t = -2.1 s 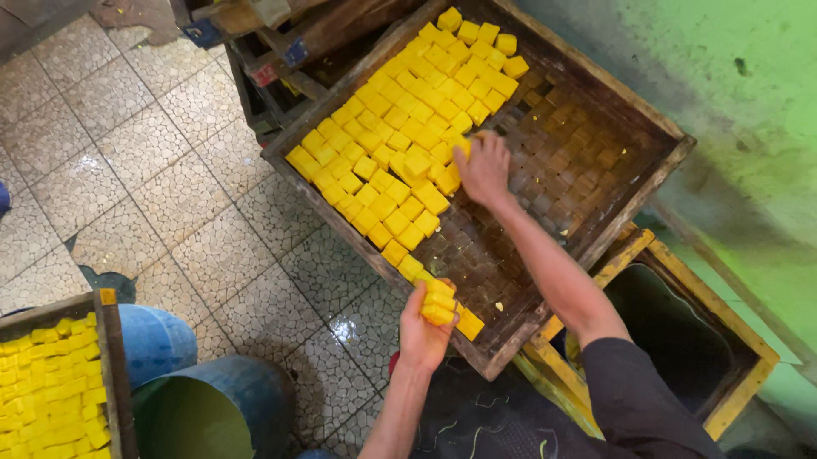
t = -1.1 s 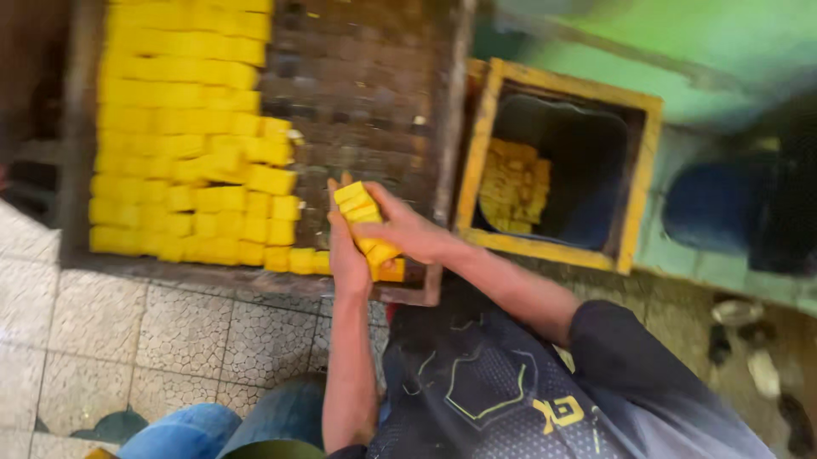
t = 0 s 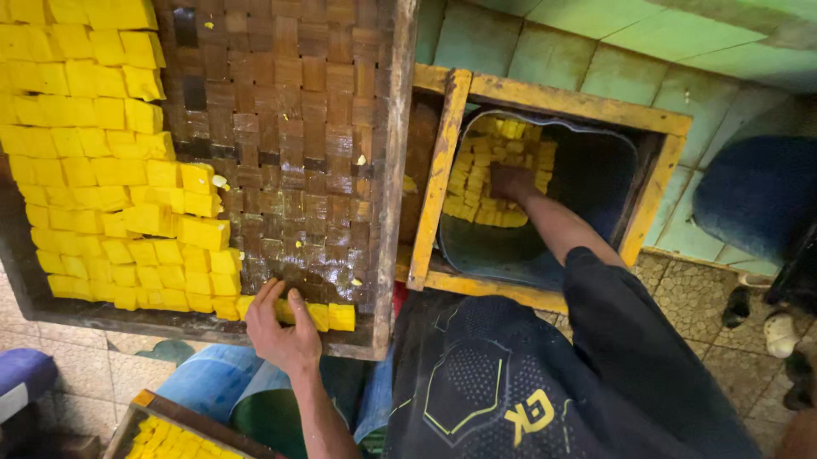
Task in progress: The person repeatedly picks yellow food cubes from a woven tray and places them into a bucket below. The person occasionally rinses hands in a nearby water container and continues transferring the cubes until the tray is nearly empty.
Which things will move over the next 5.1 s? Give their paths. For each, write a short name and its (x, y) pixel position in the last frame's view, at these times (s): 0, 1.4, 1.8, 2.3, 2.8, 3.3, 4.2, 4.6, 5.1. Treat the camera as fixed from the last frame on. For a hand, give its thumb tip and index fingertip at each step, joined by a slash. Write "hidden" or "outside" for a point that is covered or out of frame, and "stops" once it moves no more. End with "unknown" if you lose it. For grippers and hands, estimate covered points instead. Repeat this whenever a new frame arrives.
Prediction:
small bunch of yellow cubes: (197, 180) (187, 156) (192, 194) (274, 173) (510, 137) (502, 134) hidden hidden hidden
left hand: (294, 290)/(281, 283) (284, 280)/(267, 275) (291, 278)/(274, 272) (296, 281)/(283, 274) (294, 283)/(281, 278) (289, 287)/(277, 282) (294, 273)/(275, 269) (297, 271)/(277, 265) (291, 267)/(281, 258)
right hand: (487, 190)/(484, 164) (188, 161)/(189, 138) (192, 197)/(195, 170) (288, 163)/(259, 126) (495, 147)/(512, 121) (479, 154)/(479, 133) outside outside (119, 40)/outside

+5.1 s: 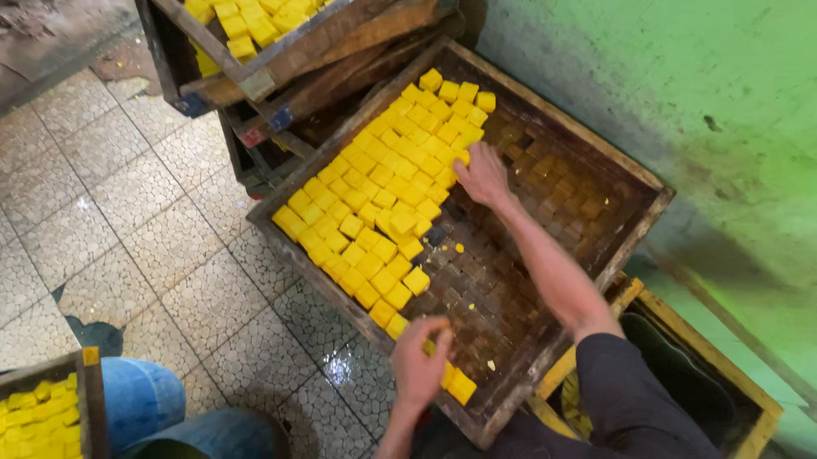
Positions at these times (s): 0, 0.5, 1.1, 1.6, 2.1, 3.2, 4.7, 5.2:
stack of yellow cubes: hidden (425, 321) (426, 321) (412, 294) (402, 321) (404, 306) (600, 402) hidden
left hand: (447, 333)/(442, 322) (406, 298)/(416, 280) (409, 305)/(428, 300) (387, 288)/(397, 276) (384, 304)/(394, 284) (357, 291)/(380, 268) (424, 349)/(419, 340) (422, 347)/(418, 338)
right hand: (454, 159)/(466, 145) (445, 169)/(456, 162) (431, 173)/(443, 160) (438, 270)/(443, 240) (397, 226)/(401, 210) (400, 297)/(416, 249) (588, 381)/(594, 369) (580, 403)/(588, 387)

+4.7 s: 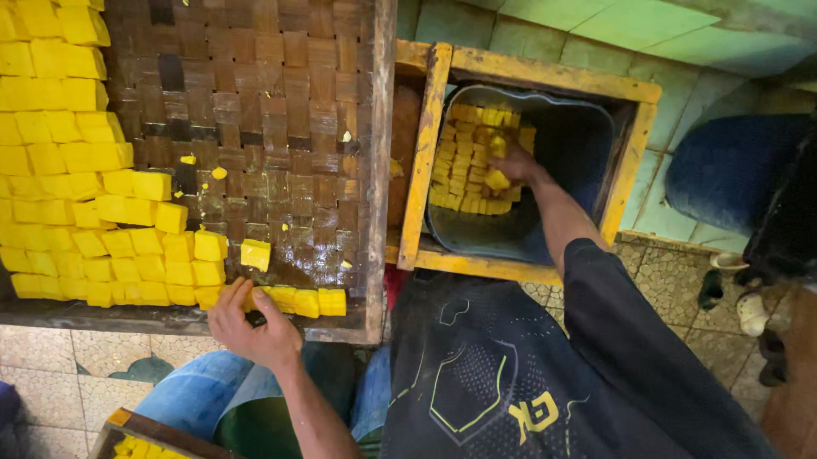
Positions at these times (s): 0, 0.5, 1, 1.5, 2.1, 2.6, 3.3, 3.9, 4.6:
single yellow cube: (255, 254) (255, 254) (255, 254) (202, 228) (525, 128) (489, 122) hidden hidden hidden
left hand: (259, 288)/(249, 283) (258, 285)/(248, 281) (245, 294)/(217, 279) (231, 335)/(217, 328) (273, 284)/(265, 277) (271, 287)/(262, 281) (274, 282)/(264, 275) (273, 272)/(258, 270) (276, 258)/(264, 260)
right hand: (475, 155)/(483, 131) (486, 173)/(489, 150) (295, 225)/(294, 204) (213, 236)/(208, 214) (517, 115)/(516, 121) (476, 130)/(484, 114) (504, 123)/(499, 127) outside outside

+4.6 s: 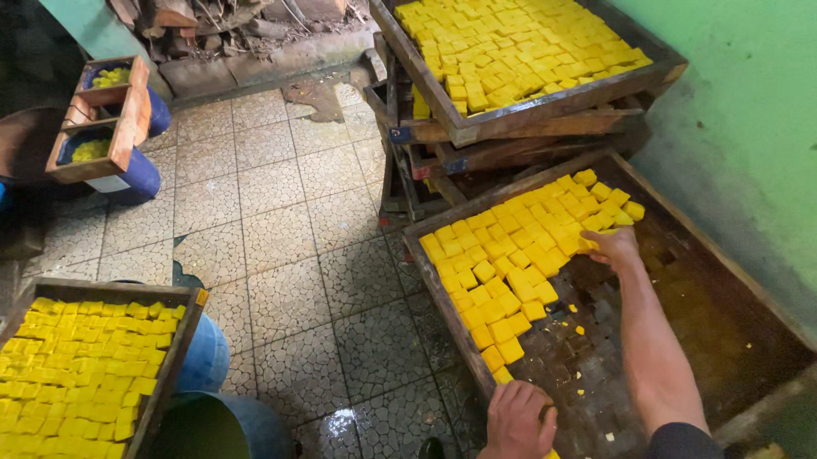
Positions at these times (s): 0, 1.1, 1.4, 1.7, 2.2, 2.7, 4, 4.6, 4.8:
small bunch of yellow cubes: (591, 241) outside outside hidden hidden hidden hidden hidden hidden
left hand: (553, 415)/(548, 406) (545, 426)/(544, 418) (535, 426)/(535, 418) (532, 414)/(530, 408) (429, 443)/(404, 427) outside outside outside outside
right hand: (574, 226)/(587, 220) outside outside outside (606, 440)/(622, 443) outside outside outside outside

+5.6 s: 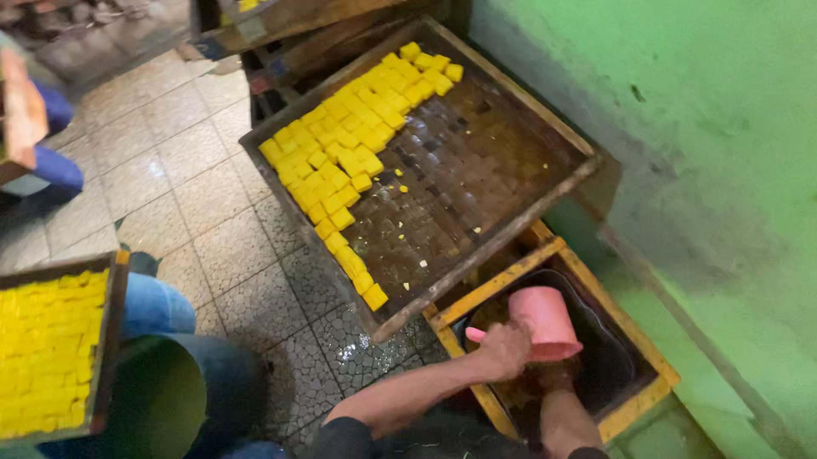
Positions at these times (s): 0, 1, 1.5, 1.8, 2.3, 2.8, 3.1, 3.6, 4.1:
pink plastic water dipper: (543, 323) outside hidden hidden hidden hidden hidden hidden hidden
stack of yellow cubes: hidden hidden (362, 169) (364, 168) (354, 196) (321, 221) (312, 227) (320, 222) (293, 210)
left hand: (522, 349)/(517, 338) (179, 458)/outside (259, 313)/(245, 307) (275, 307)/(272, 300) (286, 264)/(288, 258) (312, 210)/(326, 205) (305, 218)/(318, 213) (309, 213)/(323, 207) (260, 200)/(294, 184)
right hand: (530, 322)/(523, 323) (496, 250)/(499, 247) (377, 188)/(386, 184) (362, 165)/(372, 157) (355, 199)/(364, 189) (365, 115)/(374, 118) (372, 117)/(385, 111) (356, 137)/(371, 126) (318, 209)/(313, 196)

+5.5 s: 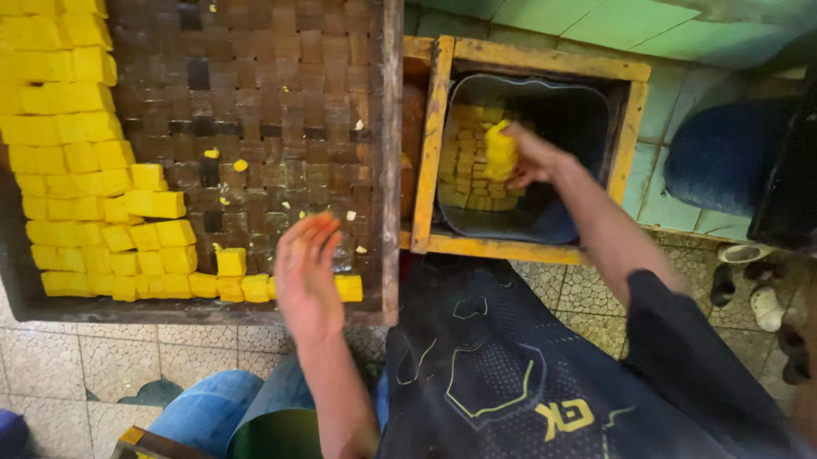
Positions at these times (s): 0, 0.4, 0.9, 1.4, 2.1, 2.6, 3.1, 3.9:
stack of yellow cubes: (500, 150) (456, 204) hidden hidden hidden hidden hidden hidden
stack of yellow cubes: hidden hidden hidden hidden (175, 258) (170, 295) (177, 315) (165, 320)
left hand: (296, 242)/(307, 222) (271, 316)/(273, 297) (236, 335)/(231, 323) (236, 264)/(226, 238) (178, 267)/(162, 258) (147, 314)/(138, 300) (138, 345)/(140, 311) (143, 340)/(139, 313)
right hand: (498, 125)/(485, 147) (426, 200)/(433, 194) (468, 179)/(465, 173) (257, 239)/(257, 228) (141, 211)/(121, 191) (159, 227)/(150, 210) (154, 255)/(143, 235) (126, 239)/(119, 210)

